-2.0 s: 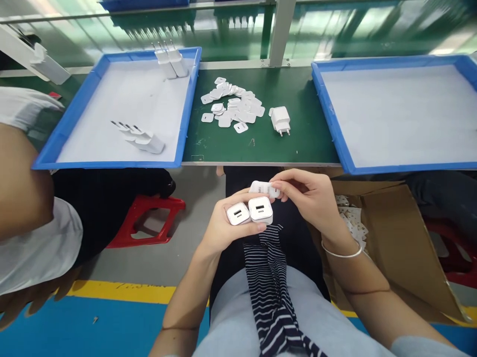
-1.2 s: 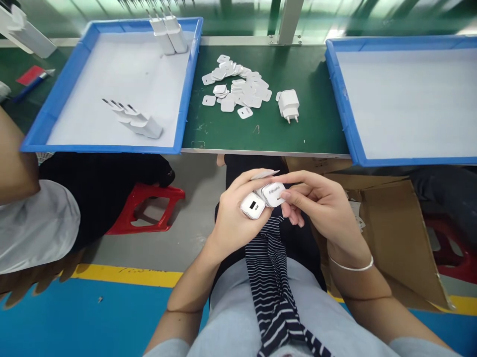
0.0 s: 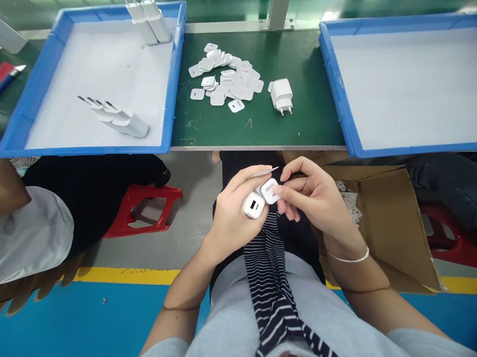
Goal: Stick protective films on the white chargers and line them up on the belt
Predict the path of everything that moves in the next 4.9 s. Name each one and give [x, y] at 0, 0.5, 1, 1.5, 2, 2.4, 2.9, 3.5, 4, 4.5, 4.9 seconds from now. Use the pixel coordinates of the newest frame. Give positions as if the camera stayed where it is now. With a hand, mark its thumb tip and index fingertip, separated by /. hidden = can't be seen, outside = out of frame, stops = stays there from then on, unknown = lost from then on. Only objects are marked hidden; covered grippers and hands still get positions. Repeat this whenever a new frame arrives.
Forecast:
small stack of protective films: [265, 172] [264, 168] [266, 174] [263, 165] [270, 168] [274, 167] [273, 166] [274, 166] [272, 163] [268, 158] [268, 159]
white protective film: hidden hidden hidden [286, 181] [256, 199] [257, 198] [257, 197] [258, 197] stops
left hand: [267, 197]/[278, 179] [272, 197]/[280, 177] [277, 210]/[282, 187] [272, 198]/[273, 177] [272, 198]/[280, 178] [275, 198]/[285, 180] [270, 197]/[283, 180] [272, 195]/[282, 182] [271, 193]/[280, 175] [267, 195]/[277, 171] [267, 196]/[277, 171]
right hand: [269, 190]/[285, 182] [267, 188]/[284, 181] [273, 175]/[279, 174] [283, 180]/[284, 172] [257, 198]/[257, 188] [258, 197]/[257, 188] [257, 197]/[258, 189] [252, 199]/[270, 196] [255, 194]/[265, 197] [257, 190]/[259, 192] [258, 193]/[261, 197]

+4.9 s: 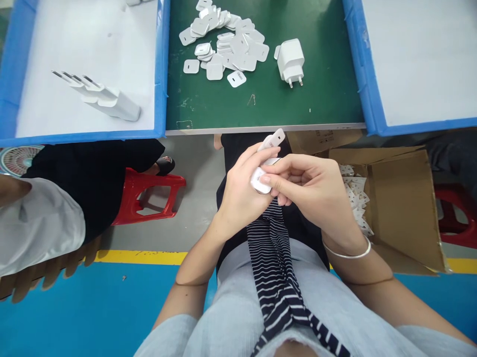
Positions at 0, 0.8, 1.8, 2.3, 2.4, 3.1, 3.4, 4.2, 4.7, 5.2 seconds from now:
pair of white chargers: [262, 179] [265, 177] hidden hidden hidden [93, 39] [79, 33] stops
white charger: [291, 61] [291, 61] [291, 61] [291, 61] [291, 61] [291, 61] [275, 58] [279, 97] [285, 96] [277, 84]
white charger: hidden hidden outside outside outside [297, 42] [291, 48] [295, 77] [295, 73] [275, 60]
right hand: [261, 179]/[265, 183] [271, 203]/[253, 188] [292, 166]/[282, 149] outside outside [291, 46]/[295, 53] [269, 69]/[294, 54] [266, 111]/[304, 60] [280, 102]/[300, 63] [277, 86]/[277, 54]

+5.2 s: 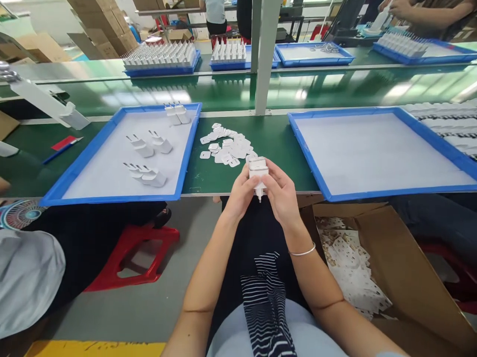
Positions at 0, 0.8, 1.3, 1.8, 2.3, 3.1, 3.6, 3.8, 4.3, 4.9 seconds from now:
white charger: [259, 178] [238, 184] [248, 209] [248, 218] [251, 224] [253, 227] [254, 229] [253, 228] [251, 226] [240, 222]
white charger: [258, 166] [257, 182] [266, 204] [259, 204] [261, 206] [262, 210] [264, 212] [264, 211] [263, 210] [260, 217]
small stack of protective films: [252, 157] [256, 165] [260, 186] [251, 195] [250, 196] [252, 199] [254, 202] [253, 202] [251, 202] [249, 201]
white protective film: hidden hidden hidden [272, 204] [267, 204] [265, 209] [266, 211] [265, 210] [264, 210] [260, 216]
left hand: [259, 175]/[266, 164] [267, 184]/[261, 172] [276, 218]/[268, 197] [269, 212]/[262, 196] [262, 211]/[260, 197] [264, 215]/[263, 201] [265, 217]/[265, 202] [264, 216]/[265, 202] [267, 218]/[264, 201] [273, 235]/[260, 207]
right hand: [260, 176]/[260, 158] [278, 187]/[272, 181] [275, 189]/[274, 189] [276, 206]/[277, 195] [271, 206]/[270, 198] [268, 211]/[269, 204] [268, 211]/[271, 207] [266, 212]/[269, 207] [266, 213]/[272, 212] [270, 208]/[268, 212]

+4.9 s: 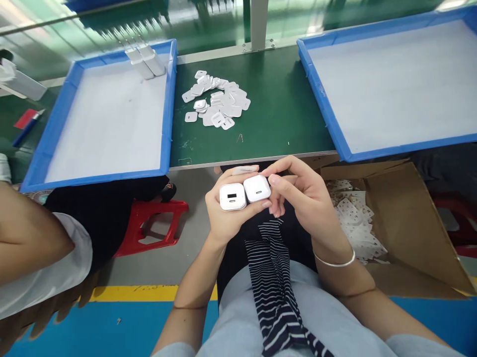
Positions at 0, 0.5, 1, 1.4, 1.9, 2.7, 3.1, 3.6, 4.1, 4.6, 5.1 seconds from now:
white charger: [233, 196] [229, 201] [246, 211] [236, 203] [238, 207] [242, 208] [244, 208] [245, 209] [234, 204] [231, 207] [239, 220]
white charger: [256, 188] [254, 192] [271, 206] [258, 196] hidden hidden hidden hidden [255, 191] [252, 188] [262, 195]
small stack of protective films: [243, 171] [242, 171] [256, 178] [249, 174] hidden hidden hidden hidden hidden hidden hidden
white protective film: [257, 187] [256, 190] [273, 203] [261, 193] hidden hidden hidden hidden [259, 189] [256, 185] [265, 190]
white protective film: hidden hidden hidden [279, 163] [249, 204] [249, 206] [252, 207] [253, 207] [243, 199] [239, 202] [247, 213]
left hand: [273, 207]/[257, 177] [276, 212]/[259, 179] [292, 231]/[279, 195] [276, 212]/[265, 185] [281, 214]/[269, 190] [281, 215]/[270, 194] [281, 215]/[272, 200] [287, 219]/[274, 199] [275, 203]/[262, 179] [273, 195]/[259, 173] [276, 203]/[270, 179]
right hand: [268, 177]/[266, 182] [272, 181]/[264, 181] [259, 178]/[267, 176] [280, 158]/[280, 162] [248, 196]/[237, 193] [246, 202]/[238, 201] [248, 207]/[250, 201] [250, 205]/[256, 202] [260, 198]/[251, 187] [252, 216]/[232, 188] [252, 223]/[237, 208]

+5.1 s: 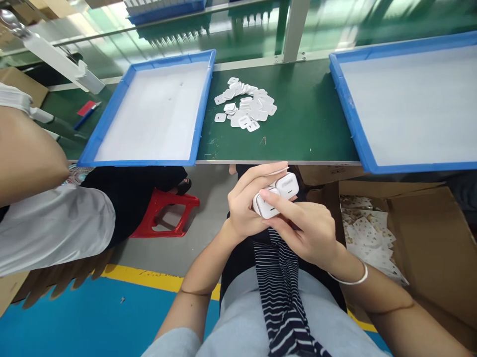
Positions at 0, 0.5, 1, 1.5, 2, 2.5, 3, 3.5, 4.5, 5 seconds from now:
white charger: [265, 203] [265, 195] [219, 177] [171, 148] [144, 133] stops
white charger: [287, 186] [285, 182] [243, 169] [187, 145] [156, 132] stops
white protective film: [287, 185] [285, 181] [243, 169] hidden hidden hidden hidden hidden hidden hidden
white protective film: [267, 204] [266, 196] [219, 177] hidden hidden hidden hidden hidden hidden hidden
white protective film: hidden hidden hidden hidden hidden [276, 124] [277, 116] [275, 104] stops
left hand: [296, 200]/[294, 175] [299, 196]/[290, 172] [256, 186]/[248, 162] [175, 129]/[169, 125] [211, 107]/[190, 86] [279, 104]/[271, 133] [275, 114]/[273, 120] [275, 112]/[262, 136] [237, 40]/[291, 39] unknown
right hand: [270, 216]/[259, 197] [276, 206]/[258, 188] [268, 205]/[281, 164] [260, 206]/[257, 181] [275, 183]/[275, 158] [277, 126]/[268, 118] [282, 118]/[271, 111] [286, 101]/[282, 95] [388, 141]/[446, 135] unknown

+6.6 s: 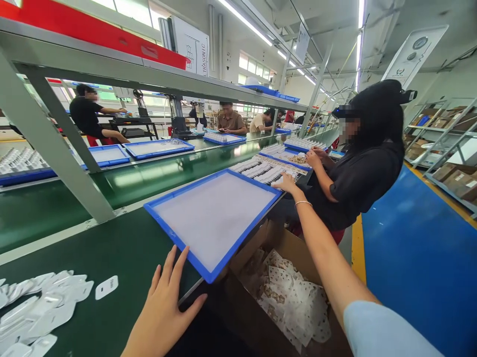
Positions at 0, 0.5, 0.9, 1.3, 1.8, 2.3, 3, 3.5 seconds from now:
bunch of three white chargers: hidden hidden hidden [268, 171] [170, 311] outside outside outside
left hand: [199, 286]/[188, 249] [198, 284]/[189, 249] [199, 286]/[189, 250] [194, 284]/[188, 250] [186, 335]/[149, 296] outside/[122, 337] outside/[128, 342] outside
right hand: [276, 177]/[280, 173] [278, 184]/[281, 180] [275, 183]/[278, 181] [258, 175]/[271, 154] [147, 349]/[190, 267] outside/[131, 315] outside/[111, 326] [147, 292]/[149, 270]

